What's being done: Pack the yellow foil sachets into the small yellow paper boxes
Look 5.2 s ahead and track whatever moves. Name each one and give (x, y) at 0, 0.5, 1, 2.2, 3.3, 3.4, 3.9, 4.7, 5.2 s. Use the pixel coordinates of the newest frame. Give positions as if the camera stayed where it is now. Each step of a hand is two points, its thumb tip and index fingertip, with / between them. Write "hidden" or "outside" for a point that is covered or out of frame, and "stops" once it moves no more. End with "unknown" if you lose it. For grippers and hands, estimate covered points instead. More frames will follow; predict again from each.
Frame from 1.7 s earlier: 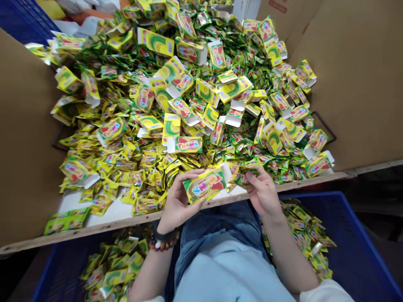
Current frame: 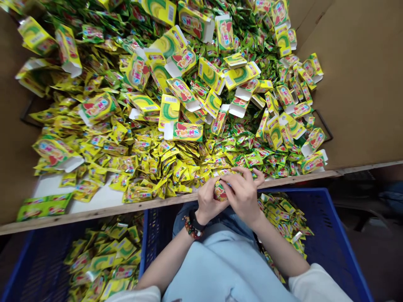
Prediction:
small yellow paper box: (187, 131) (187, 131) (187, 131) (187, 131) (187, 131) (187, 131) (187, 131) (220, 164) (228, 185)
bunch of yellow and green foil sachets: hidden hidden hidden hidden (207, 185) (207, 185) (223, 176) (243, 177) (230, 175)
left hand: (230, 194)/(224, 178) (230, 194)/(221, 175) (231, 197)/(225, 185) (193, 182)/(191, 174) (205, 175)/(204, 176) (205, 174)/(204, 176) (198, 164)/(197, 157) (229, 169)/(216, 164) (234, 189)/(229, 169)
right hand: (226, 181)/(220, 180) (230, 188)/(227, 173) (228, 188)/(222, 175) (264, 183)/(262, 175) (212, 186)/(206, 187) (214, 187)/(208, 187) (230, 178)/(227, 172) (253, 182)/(248, 179) (236, 177)/(223, 174)

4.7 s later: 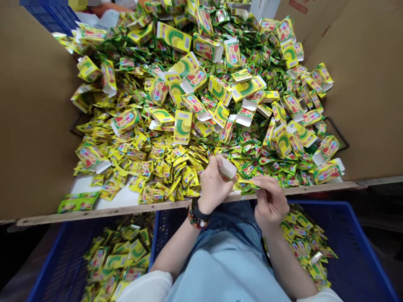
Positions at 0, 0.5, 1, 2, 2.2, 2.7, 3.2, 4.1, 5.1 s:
small yellow paper box: (225, 169) (233, 189) (230, 193) (229, 193) (226, 194) hidden hidden hidden hidden
small yellow paper box: (183, 127) (183, 127) (183, 127) (183, 127) (183, 127) (183, 127) (183, 127) (183, 127) (230, 183)
bunch of yellow and green foil sachets: (247, 182) (235, 180) hidden hidden hidden hidden hidden hidden hidden
bunch of yellow and green foil sachets: hidden hidden hidden hidden hidden hidden hidden (226, 188) (251, 173)
left hand: (234, 175)/(222, 169) (240, 195)/(235, 174) (238, 198)/(230, 180) (234, 196)/(226, 177) (231, 196)/(227, 178) (200, 181)/(196, 181) (195, 183)/(195, 183) (230, 191)/(225, 180) (240, 199)/(231, 167)
right hand: (257, 187)/(251, 184) (241, 182)/(229, 179) (234, 189)/(227, 181) (229, 189)/(224, 177) (223, 198)/(219, 182) (267, 187)/(277, 173) (247, 179)/(246, 177) (230, 188)/(227, 185) (262, 174)/(259, 171)

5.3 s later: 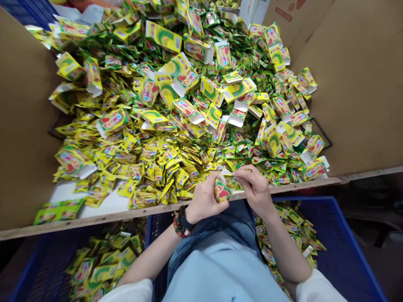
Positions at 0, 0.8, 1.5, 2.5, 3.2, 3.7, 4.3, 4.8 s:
small yellow paper box: (222, 188) (219, 196) (219, 197) hidden hidden hidden hidden hidden
small yellow paper box: (186, 109) (186, 109) (186, 109) (186, 109) (186, 109) (186, 109) (191, 122) (220, 187)
bunch of yellow and green foil sachets: hidden hidden hidden hidden (227, 180) (228, 183) (247, 183) (234, 180)
left hand: (225, 200)/(222, 173) (226, 201)/(217, 180) (229, 203)/(216, 183) (198, 179)/(195, 166) (217, 173)/(222, 172) (229, 183)/(229, 176) (188, 130)/(194, 118) (221, 193)/(222, 176)
right hand: (239, 177)/(231, 176) (224, 195)/(213, 188) (222, 199)/(212, 187) (263, 196)/(262, 190) (239, 173)/(239, 174) (230, 183)/(229, 177) (254, 180)/(255, 175) (241, 179)/(236, 177)

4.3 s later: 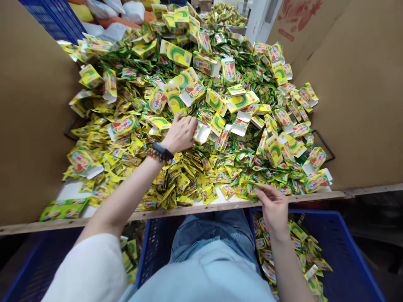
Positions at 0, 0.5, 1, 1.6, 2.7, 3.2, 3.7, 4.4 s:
small yellow paper box: (196, 130) (222, 194) (224, 195) (224, 199) hidden hidden hidden hidden
bunch of yellow and green foil sachets: (248, 191) (235, 188) hidden hidden hidden hidden hidden hidden
left hand: (193, 137)/(199, 126) (222, 200)/(223, 183) (228, 199)/(225, 181) (229, 204)/(224, 186) (205, 166)/(208, 170) (209, 163)/(211, 166) (225, 183)/(226, 182) (222, 184)/(225, 174)
right hand: (255, 189)/(256, 184) (242, 187)/(237, 184) (226, 200)/(216, 188) (224, 199)/(221, 186) (229, 164)/(229, 153) (230, 162)/(225, 157) (237, 167)/(237, 161) (224, 178)/(223, 167)

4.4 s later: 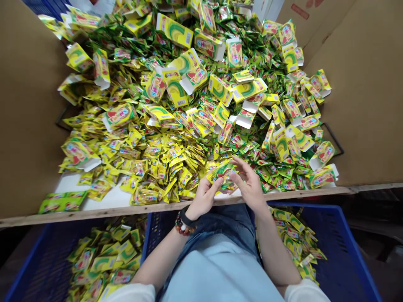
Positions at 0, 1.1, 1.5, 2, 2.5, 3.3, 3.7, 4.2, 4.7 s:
small yellow paper box: (220, 89) (221, 179) (234, 194) (228, 196) (228, 194) (224, 193) (225, 197) hidden hidden
bunch of yellow and green foil sachets: (223, 174) (247, 177) (246, 185) hidden hidden hidden hidden hidden hidden
left hand: (226, 179)/(229, 169) (216, 185)/(227, 164) (234, 200)/(238, 181) (237, 200)/(231, 180) (236, 202)/(229, 185) (230, 198)/(227, 181) (228, 200)/(227, 186) (215, 187)/(213, 179) (219, 183)/(220, 181)
right hand: (227, 173)/(227, 161) (251, 176)/(253, 167) (246, 181)/(243, 177) (232, 189)/(224, 176) (236, 192)/(247, 169) (225, 199)/(221, 182) (224, 204)/(217, 187) (269, 205)/(269, 196) (243, 184)/(237, 182)

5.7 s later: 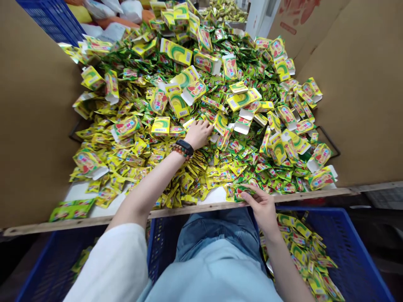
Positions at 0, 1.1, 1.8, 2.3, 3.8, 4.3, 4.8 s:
small yellow paper box: (158, 101) (231, 196) (223, 198) (221, 198) hidden hidden hidden
small yellow paper box: hidden (197, 132) (197, 132) (197, 132) (197, 132) (202, 127) (228, 192)
bunch of yellow and green foil sachets: hidden hidden hidden hidden (235, 187) (245, 189) (247, 186)
left hand: (208, 139)/(212, 130) (237, 200)/(234, 184) (233, 205)/(224, 188) (228, 201)/(225, 186) (222, 172)/(221, 173) (205, 134)/(201, 127) (227, 202)/(228, 180)
right hand: (242, 192)/(241, 185) (238, 190)/(232, 183) (225, 201)/(219, 186) (219, 202)/(215, 187) (238, 187)/(238, 185) (250, 187)/(250, 182) (252, 188)/(251, 181)

